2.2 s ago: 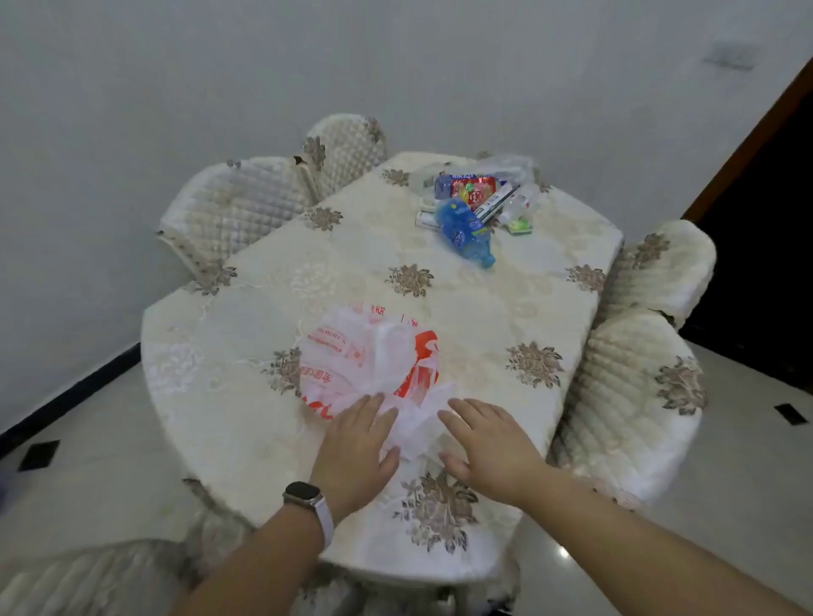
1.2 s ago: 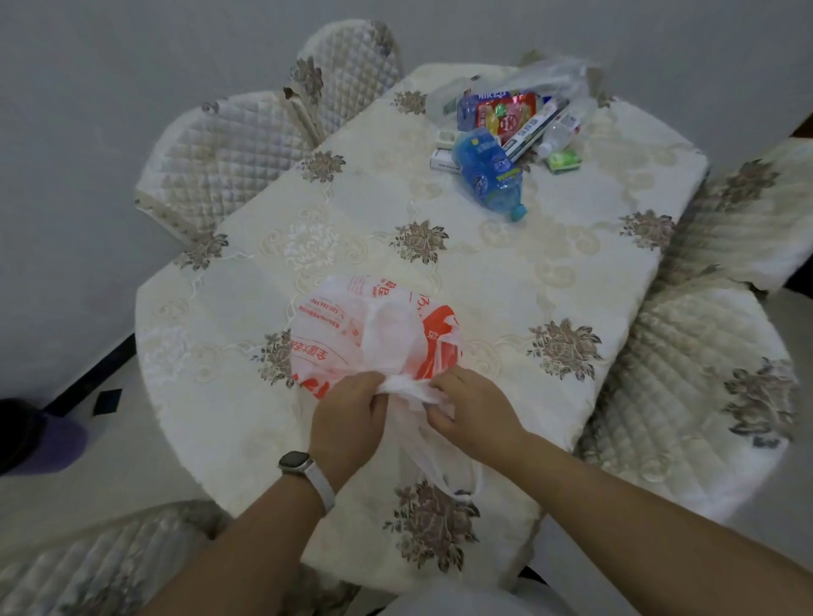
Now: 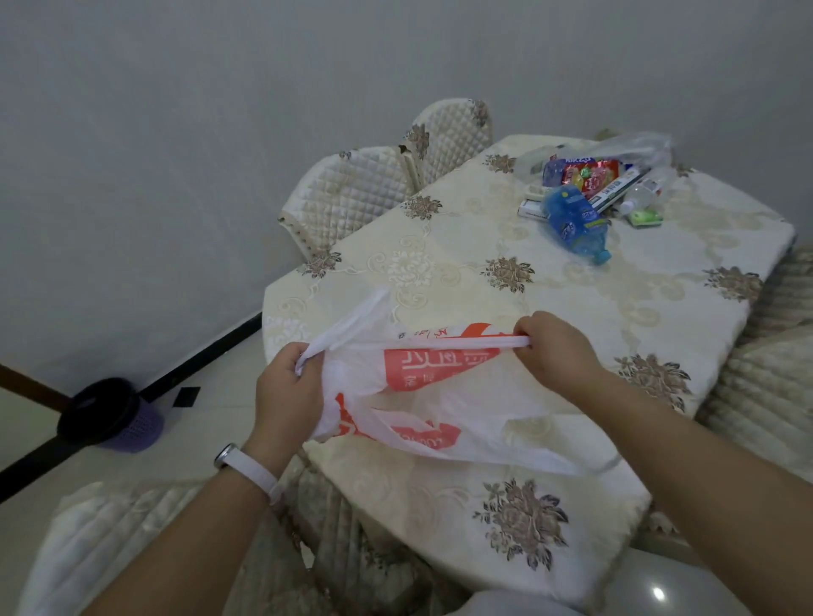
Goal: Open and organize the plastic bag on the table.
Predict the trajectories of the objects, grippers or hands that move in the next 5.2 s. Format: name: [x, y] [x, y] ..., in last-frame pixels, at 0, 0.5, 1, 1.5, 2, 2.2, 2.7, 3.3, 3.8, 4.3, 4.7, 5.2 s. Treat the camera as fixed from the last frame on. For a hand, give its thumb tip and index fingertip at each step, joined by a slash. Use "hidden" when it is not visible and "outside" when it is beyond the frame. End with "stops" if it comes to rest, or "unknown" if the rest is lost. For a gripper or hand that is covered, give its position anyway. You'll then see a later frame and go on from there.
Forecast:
white plastic bag with red print: [426, 387] [471, 413] [477, 374] [458, 396] [475, 390] [488, 407] [483, 399] [481, 403] [482, 384] [491, 385] [467, 370] [467, 370]
left hand: [312, 348]/[315, 374] [466, 409]/[453, 333] [435, 330]/[441, 338] [423, 368]/[417, 382] [384, 351]/[379, 355] [414, 375]/[405, 336] [474, 445]/[470, 408] [469, 404]/[468, 365] [461, 362]/[451, 329] [476, 387]/[481, 343] [520, 413]/[525, 373] [803, 495]/[812, 437]
right hand: [518, 340]/[520, 342] [543, 326]/[556, 339] [525, 363]/[527, 346] [476, 461]/[474, 415] [554, 458]/[543, 458] [534, 479]/[527, 464] [494, 361]/[486, 328] [503, 370]/[495, 351] [543, 422]/[517, 370] [529, 396]/[517, 359] [587, 414]/[588, 376] outside

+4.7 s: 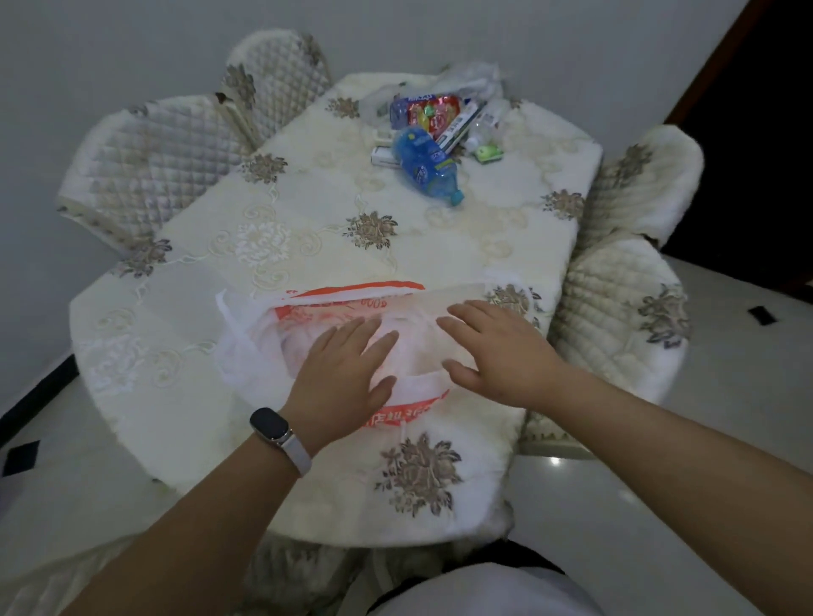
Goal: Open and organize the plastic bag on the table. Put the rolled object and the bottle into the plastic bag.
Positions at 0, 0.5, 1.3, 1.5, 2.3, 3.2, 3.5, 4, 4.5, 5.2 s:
left hand: [389, 380]/[388, 338] [616, 387]/[617, 335] outside outside outside [741, 36]/[727, 24] [678, 8]/outside [601, 4]/outside outside [487, 34]/[471, 42]
right hand: [450, 364]/[447, 325] [709, 378]/[696, 332] outside outside outside [776, 26]/[758, 21] outside outside outside [475, 7]/[457, 10]

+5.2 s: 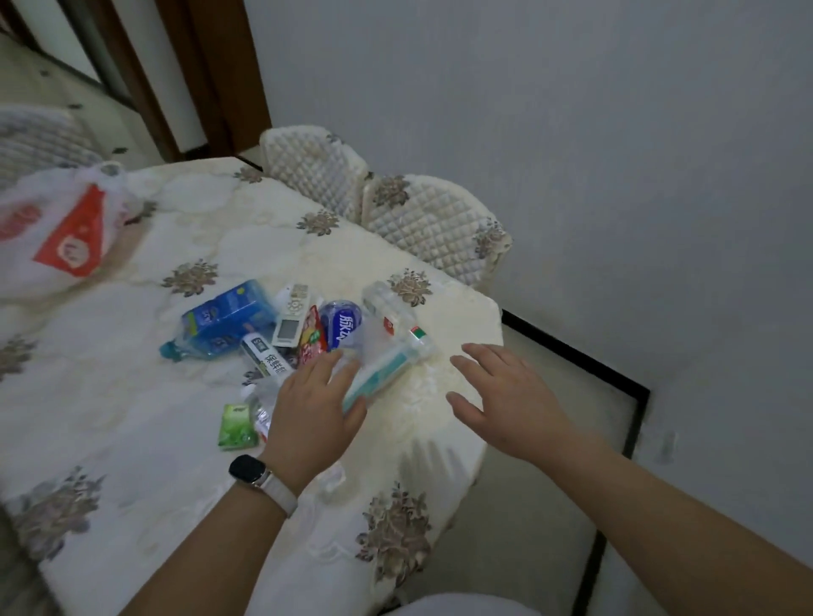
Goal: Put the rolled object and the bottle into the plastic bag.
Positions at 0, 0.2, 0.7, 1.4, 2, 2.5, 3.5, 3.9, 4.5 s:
white roll of cling film: [269, 359] [269, 359] [280, 370] [278, 373] [259, 359] [216, 501] hidden hidden hidden
clear bottle with green and orange label: [398, 318] [398, 318] [391, 306] [396, 328] [399, 318] [333, 356] outside outside hidden
left hand: [359, 399]/[352, 371] [327, 371]/[313, 351] [299, 362]/[271, 358] [307, 362]/[281, 371] [292, 335]/[244, 329] [250, 452]/[175, 462] unknown
right hand: [454, 397]/[459, 366] [428, 365]/[429, 341] [390, 314]/[391, 301] [378, 326]/[391, 310] [397, 321]/[398, 305] [338, 361]/[325, 340] outside unknown

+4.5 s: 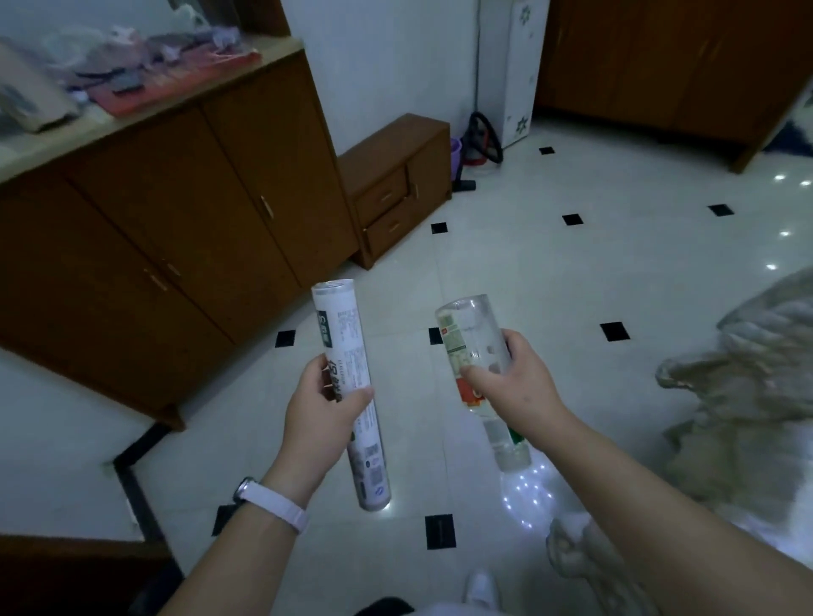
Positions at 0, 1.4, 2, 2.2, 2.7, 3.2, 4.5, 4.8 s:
white roll of cling film: [352, 395] [564, 138] [735, 130] [782, 111] outside outside outside outside
clear bottle with green and orange label: [483, 378] [652, 143] outside outside outside outside outside outside
left hand: [369, 388]/[350, 353] [580, 125]/[582, 104] [752, 118]/[765, 99] [799, 98]/outside outside outside outside outside
right hand: [467, 368]/[480, 343] [641, 142]/[662, 134] outside outside outside outside outside outside

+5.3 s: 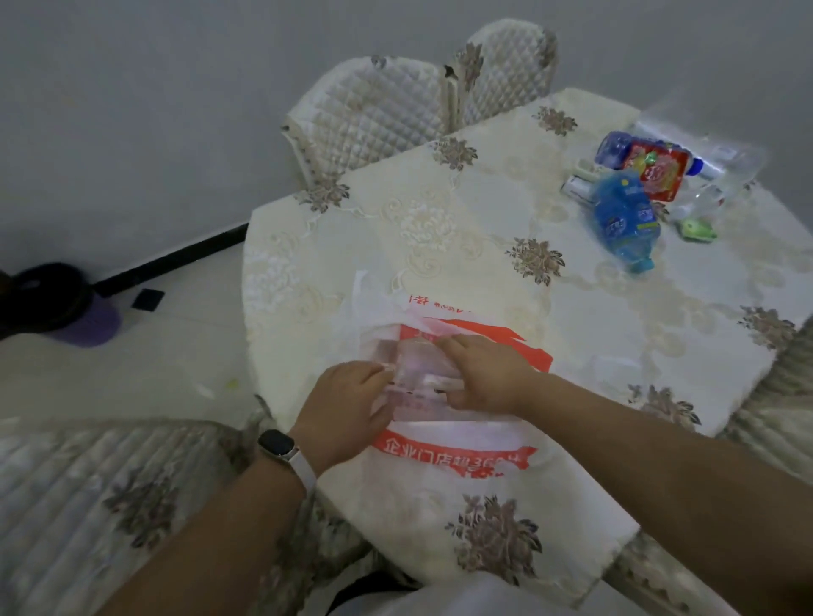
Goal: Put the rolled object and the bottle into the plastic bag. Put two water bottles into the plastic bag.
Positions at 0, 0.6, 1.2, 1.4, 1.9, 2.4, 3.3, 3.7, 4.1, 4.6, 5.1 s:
white plastic bag with red print: [438, 387] [435, 385] [457, 372] stops
clear bottle with green and orange label: [429, 365] [437, 342] [470, 347] [470, 347] hidden hidden hidden hidden hidden hidden hidden
left hand: [388, 408]/[387, 383] [398, 410]/[395, 385] [560, 442]/[558, 402] [661, 507]/[651, 456] outside outside outside outside outside outside outside
right hand: [441, 395]/[435, 335] [444, 361]/[445, 315] [606, 429]/[618, 393] [731, 497]/[731, 453] outside outside outside outside outside outside outside

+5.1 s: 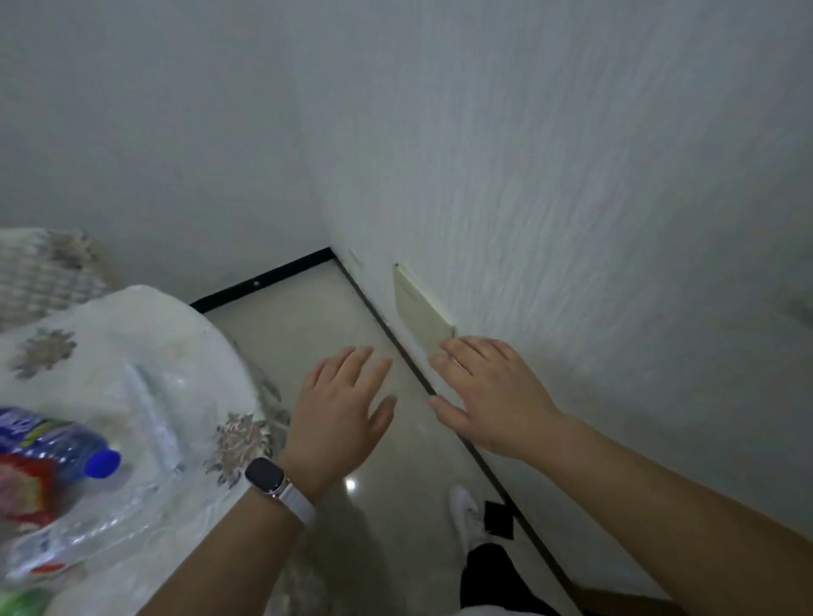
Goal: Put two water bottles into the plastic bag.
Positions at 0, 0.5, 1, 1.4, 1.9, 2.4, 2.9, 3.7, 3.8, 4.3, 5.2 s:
clear water bottle with red and white label: [79, 539] [79, 539] [79, 539] [79, 539] [59, 547] [69, 555] [69, 550] outside outside hidden hidden
drink bottle with dark blue label and cap: [41, 443] [41, 443] [41, 443] [41, 443] [36, 443] [26, 476] [4, 457] outside outside outside hidden
left hand: [389, 399]/[381, 365] [270, 348]/[243, 331] [122, 429]/[94, 434] [58, 476]/[24, 487] [87, 496]/[39, 556] [66, 510]/[76, 543] [79, 500]/[66, 528] outside outside unknown
right hand: [435, 398]/[441, 362] [312, 321]/[305, 300] [186, 346]/[177, 336] [85, 382]/[81, 377] [29, 435]/[38, 433] outside/[21, 460] outside outside outside unknown

